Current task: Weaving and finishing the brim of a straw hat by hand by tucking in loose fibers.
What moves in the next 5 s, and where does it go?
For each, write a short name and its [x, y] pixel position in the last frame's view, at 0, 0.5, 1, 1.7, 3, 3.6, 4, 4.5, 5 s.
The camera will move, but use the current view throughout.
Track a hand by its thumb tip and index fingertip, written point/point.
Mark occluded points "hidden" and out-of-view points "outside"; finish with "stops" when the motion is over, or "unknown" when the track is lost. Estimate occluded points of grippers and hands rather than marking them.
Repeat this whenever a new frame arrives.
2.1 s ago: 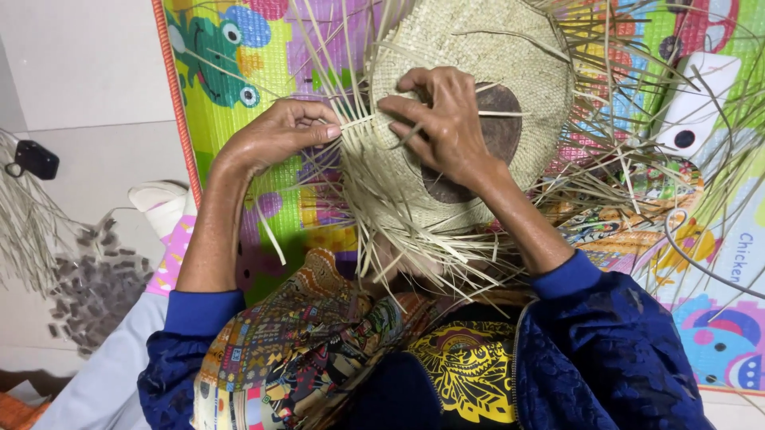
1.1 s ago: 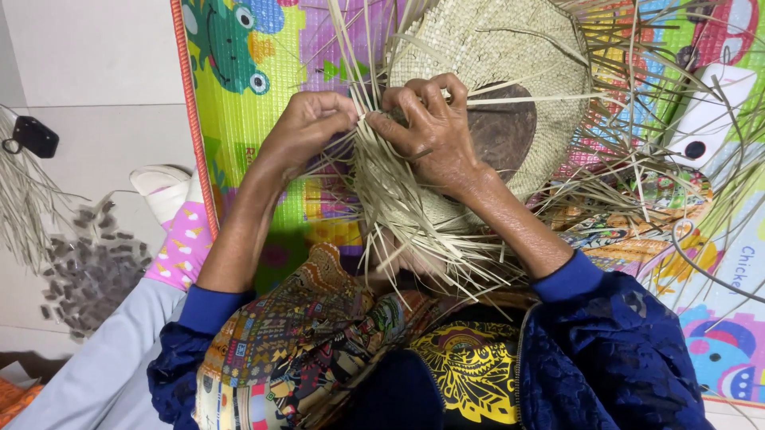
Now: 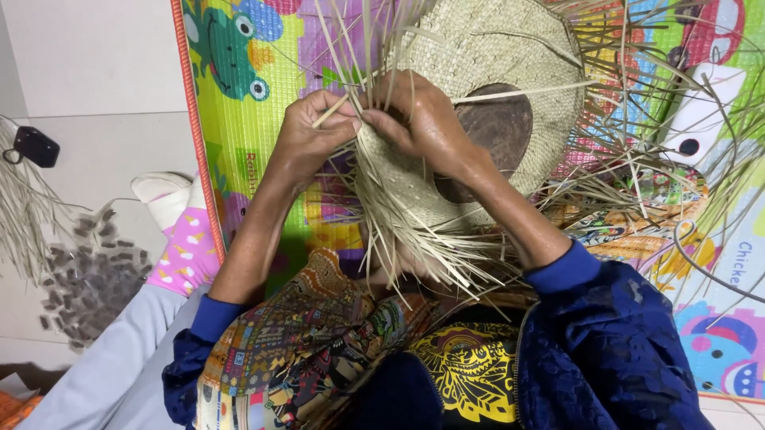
left hand: [357, 127]/[351, 118] [360, 129]/[358, 111] [355, 129]/[363, 121] [356, 128]/[363, 120] [361, 126]/[357, 117] [361, 127]/[361, 122] [353, 121]/[358, 129] [363, 121]/[358, 116] [363, 111]/[363, 119]
right hand: [369, 115]/[374, 113] [355, 123]/[365, 125] [361, 126]/[351, 91] [363, 127]/[369, 120] [362, 109]/[361, 77] [369, 116]/[370, 103] [367, 127]/[372, 126] [369, 109]/[387, 108] [382, 119]/[387, 110]

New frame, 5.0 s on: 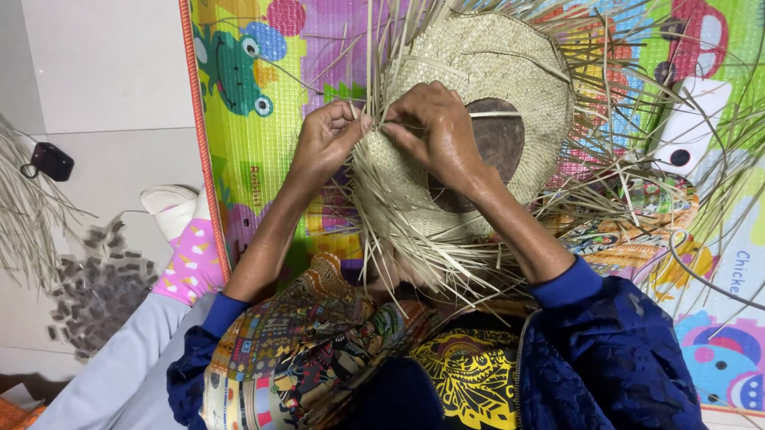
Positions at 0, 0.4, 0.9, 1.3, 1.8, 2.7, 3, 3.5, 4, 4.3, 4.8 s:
left hand: [368, 121]/[368, 129] [367, 119]/[368, 121] [366, 114]/[369, 120] [363, 131]/[361, 126] [367, 128]/[360, 144] [370, 134]/[365, 128] [368, 119]/[370, 122] [375, 130]/[370, 142] [369, 126]/[369, 122] [370, 125]/[362, 139] [378, 134]/[371, 140]
right hand: [386, 129]/[390, 120] [382, 130]/[387, 133] [380, 129]/[378, 135] [372, 139]/[374, 118] [374, 143]/[369, 133] [377, 125]/[374, 111] [379, 145]/[382, 145] [387, 99]/[385, 97] [376, 124]/[386, 121] [385, 143]/[383, 141] [384, 82]/[389, 92]

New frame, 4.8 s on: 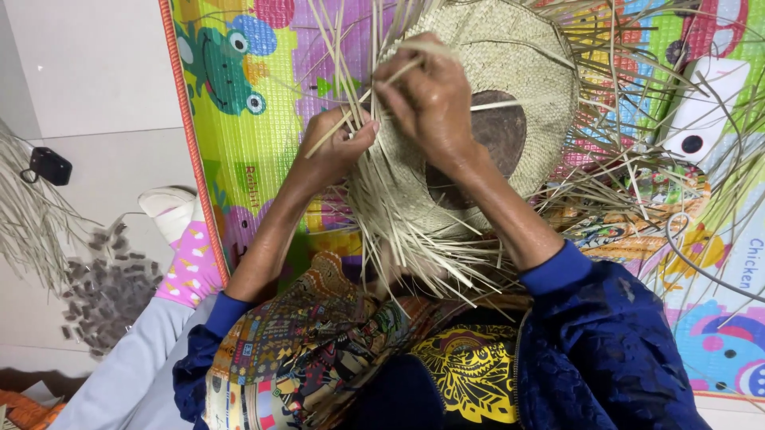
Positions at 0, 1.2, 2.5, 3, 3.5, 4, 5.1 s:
left hand: [373, 129]/[366, 136] [356, 122]/[356, 125] [357, 120]/[342, 103] [354, 129]/[355, 126] [359, 122]/[366, 125] [356, 120]/[353, 106] [357, 125]/[358, 132]
right hand: [377, 76]/[382, 86] [367, 191]/[360, 197] [361, 128]/[343, 145] [393, 127]/[382, 120] [383, 124]/[380, 118] [378, 136]/[380, 115] [367, 138]/[357, 135]

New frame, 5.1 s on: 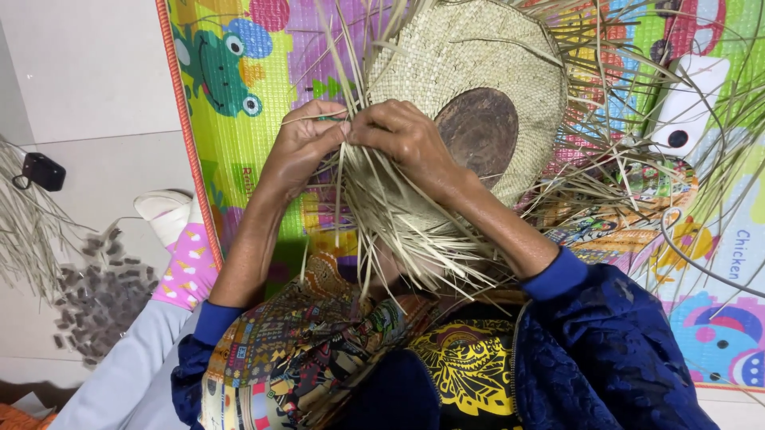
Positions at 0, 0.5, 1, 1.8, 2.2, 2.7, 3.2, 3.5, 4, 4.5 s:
left hand: [347, 130]/[349, 137] [351, 136]/[354, 122] [354, 134]/[350, 121] [353, 135]/[351, 125] [346, 128]/[351, 123] [353, 136]/[350, 117] [353, 132]/[350, 124] [352, 132]/[346, 127] [352, 132]/[351, 119] [354, 122]/[352, 127]
right hand: [358, 143]/[348, 140] [368, 138]/[388, 120] [420, 8]/outside [358, 137]/[355, 118] [367, 154]/[371, 142] [358, 108]/[359, 96] [361, 120]/[359, 109] [361, 119]/[364, 117] [352, 100]/[355, 92] [366, 141]/[369, 136]

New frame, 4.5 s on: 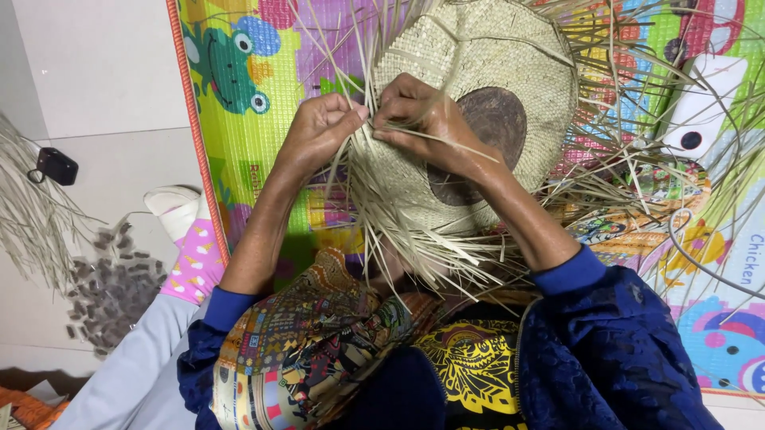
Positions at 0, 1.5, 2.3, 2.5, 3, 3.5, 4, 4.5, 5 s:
left hand: [362, 117]/[360, 122] [368, 120]/[364, 128] [368, 127]/[368, 112] [366, 109]/[363, 115] [375, 118]/[376, 122] [374, 107]/[381, 120] [348, 107]/[352, 128] [342, 121]/[346, 121] [363, 111]/[346, 126]
right hand: [374, 136]/[377, 131] [382, 126]/[377, 128] [374, 119]/[385, 126] [382, 135]/[376, 126] [378, 104]/[387, 103] [390, 159]/[392, 155] [299, 168]/[303, 169] [379, 101]/[379, 105] [380, 123]/[379, 108]

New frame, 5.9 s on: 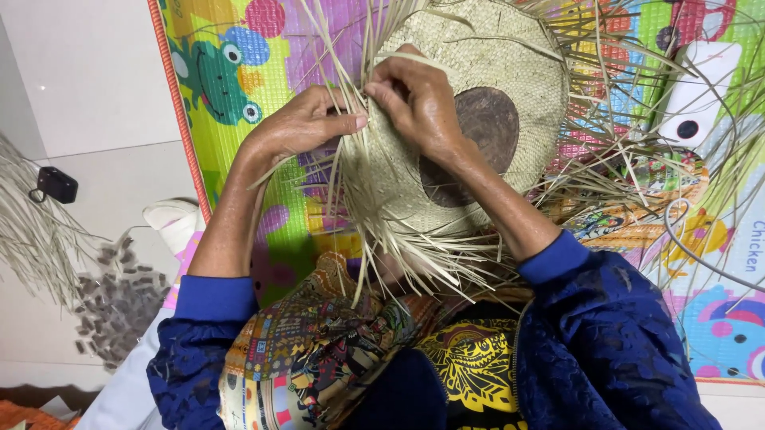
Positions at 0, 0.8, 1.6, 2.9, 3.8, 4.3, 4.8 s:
left hand: [362, 126]/[364, 124] [354, 122]/[355, 121] [360, 120]/[356, 117] [354, 116]/[355, 114] [343, 120]/[340, 123] [349, 128]/[350, 111] [350, 124]/[344, 110]
right hand: [373, 85]/[376, 90] [366, 104]/[375, 110] [364, 91]/[362, 95] [369, 164]/[352, 164] [361, 109]/[373, 113] [358, 109]/[366, 110] [370, 134]/[373, 110]

